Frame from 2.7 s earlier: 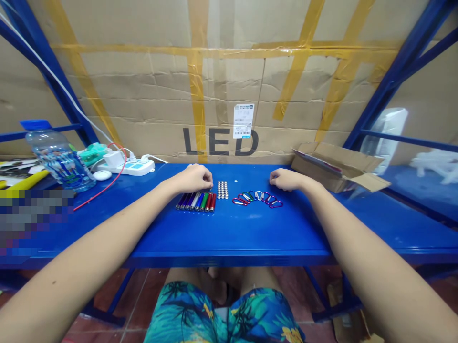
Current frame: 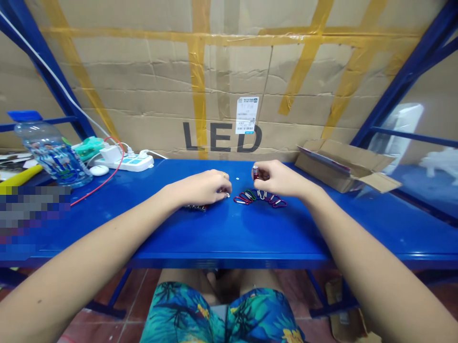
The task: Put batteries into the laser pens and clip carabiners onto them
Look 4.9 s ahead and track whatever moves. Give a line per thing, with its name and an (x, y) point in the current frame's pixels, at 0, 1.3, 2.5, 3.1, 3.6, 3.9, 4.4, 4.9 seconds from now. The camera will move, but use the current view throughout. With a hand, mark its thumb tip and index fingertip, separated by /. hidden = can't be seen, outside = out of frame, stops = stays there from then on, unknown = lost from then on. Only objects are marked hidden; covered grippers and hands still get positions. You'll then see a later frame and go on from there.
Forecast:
red laser pen: (257, 174) (251, 181) (246, 180) (248, 179) (248, 180) (247, 181) (248, 181) (244, 185)
silver button battery: (226, 200) (226, 200) (226, 200) (226, 200) (226, 202) (226, 202) (228, 193) (237, 186)
left hand: (226, 194)/(230, 198) (220, 200)/(219, 203) (242, 180)/(243, 182) (232, 186)/(234, 190) (226, 200)/(226, 204) (223, 200)/(226, 204) (224, 195)/(227, 197) (233, 185)/(238, 184)
right hand: (258, 183)/(259, 182) (248, 187)/(242, 188) (242, 185)/(237, 188) (244, 183)/(238, 184) (242, 185)/(236, 185) (242, 186)/(237, 186) (243, 186)/(240, 188) (244, 190)/(250, 194)

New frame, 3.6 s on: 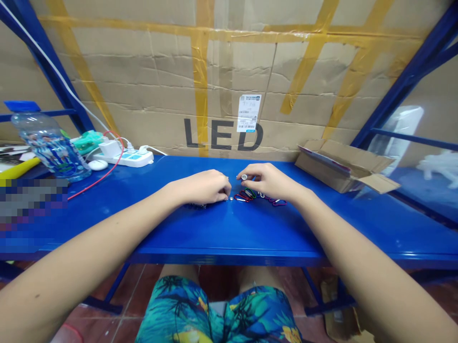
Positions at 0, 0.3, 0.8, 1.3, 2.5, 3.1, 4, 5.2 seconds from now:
red laser pen: (248, 178) (248, 178) (248, 178) (245, 182) (248, 178) (245, 177) (190, 139) (223, 159)
silver button battery: (228, 198) (227, 198) (230, 188) (239, 181) hidden hidden hidden hidden
left hand: (226, 197)/(227, 201) (223, 197)/(226, 202) (225, 192)/(228, 194) (234, 182)/(239, 182) (229, 198)/(228, 201) (239, 177)/(241, 179) (200, 138)/(199, 137) (224, 157)/(223, 168)
right hand: (243, 182)/(237, 182) (243, 183)/(237, 183) (244, 184)/(240, 185) (244, 187)/(250, 191) (246, 184)/(246, 189) (240, 185)/(242, 189) (208, 177)/(207, 180) (229, 157)/(233, 165)

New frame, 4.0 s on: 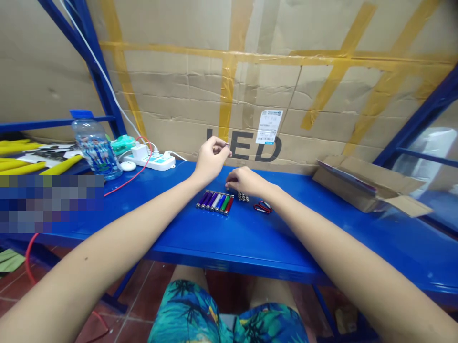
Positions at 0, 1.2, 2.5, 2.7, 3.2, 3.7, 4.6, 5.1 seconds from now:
red laser pen: (218, 149) (248, 169) (245, 176) (244, 176) (249, 173) (248, 176) (245, 176) (250, 176)
left hand: (227, 148)/(226, 147) (249, 167)/(247, 178) (251, 178)/(249, 179) (253, 177)/(248, 178) (252, 170)/(248, 181) (251, 178)/(250, 178) (254, 177)/(251, 179) (253, 177)/(250, 183)
right hand: (229, 185)/(228, 188) (254, 168)/(257, 176) (255, 174)/(262, 182) stops

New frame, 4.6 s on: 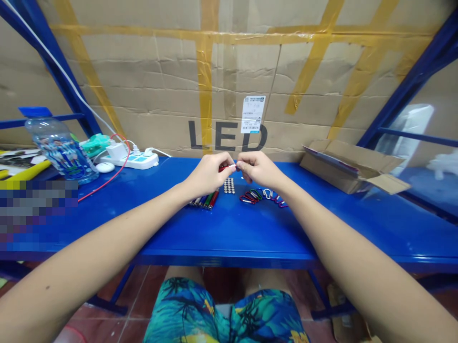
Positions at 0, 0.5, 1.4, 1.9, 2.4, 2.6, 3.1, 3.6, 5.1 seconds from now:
red carabiner: (247, 201) (247, 201) (247, 201) (247, 201) (247, 201) (247, 201) (247, 201) (247, 201) (246, 173)
right hand: (237, 164)/(243, 171) (236, 164)/(242, 171) (236, 163)/(240, 170) (232, 163)/(241, 172) (238, 162)/(242, 171) (238, 163)/(242, 171) (237, 164)/(246, 171) (237, 167)/(247, 170) (245, 171)/(247, 175)

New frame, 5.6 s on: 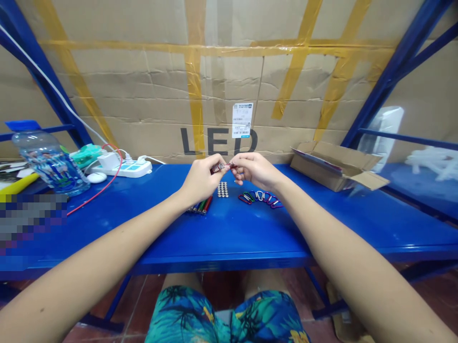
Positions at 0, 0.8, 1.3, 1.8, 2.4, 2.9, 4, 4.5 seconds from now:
red laser pen: (216, 170) (215, 169) (217, 172) (215, 168) (224, 163) (226, 168) (228, 172) (228, 171)
red carabiner: (233, 167) (230, 166) (230, 165) (228, 165) (239, 175) (239, 182) hidden hidden
left hand: (227, 167)/(225, 173) (226, 172)/(219, 165) (226, 171)/(222, 172) (222, 169)/(220, 169) (219, 164)/(220, 162) (226, 169)/(226, 169) (192, 136)/(216, 152) (193, 137)/(217, 152)
right hand: (231, 164)/(234, 166) (231, 164)/(235, 168) (231, 163)/(232, 170) (229, 163)/(231, 170) (232, 167)/(230, 164) (233, 173)/(230, 176) stops

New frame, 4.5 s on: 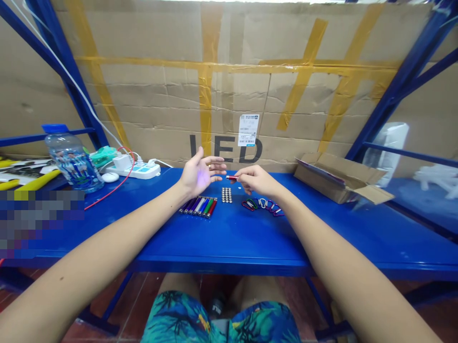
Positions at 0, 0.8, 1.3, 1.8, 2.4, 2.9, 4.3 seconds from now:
red laser pen: (234, 178) (234, 178) (235, 177) (238, 175) (235, 176) (234, 177) (227, 184)
left hand: (203, 145)/(224, 159) (204, 145)/(224, 161) (204, 144)/(225, 161) (205, 145)/(225, 161) (204, 144)/(225, 162) (207, 145)/(226, 165) (221, 185)/(222, 185)

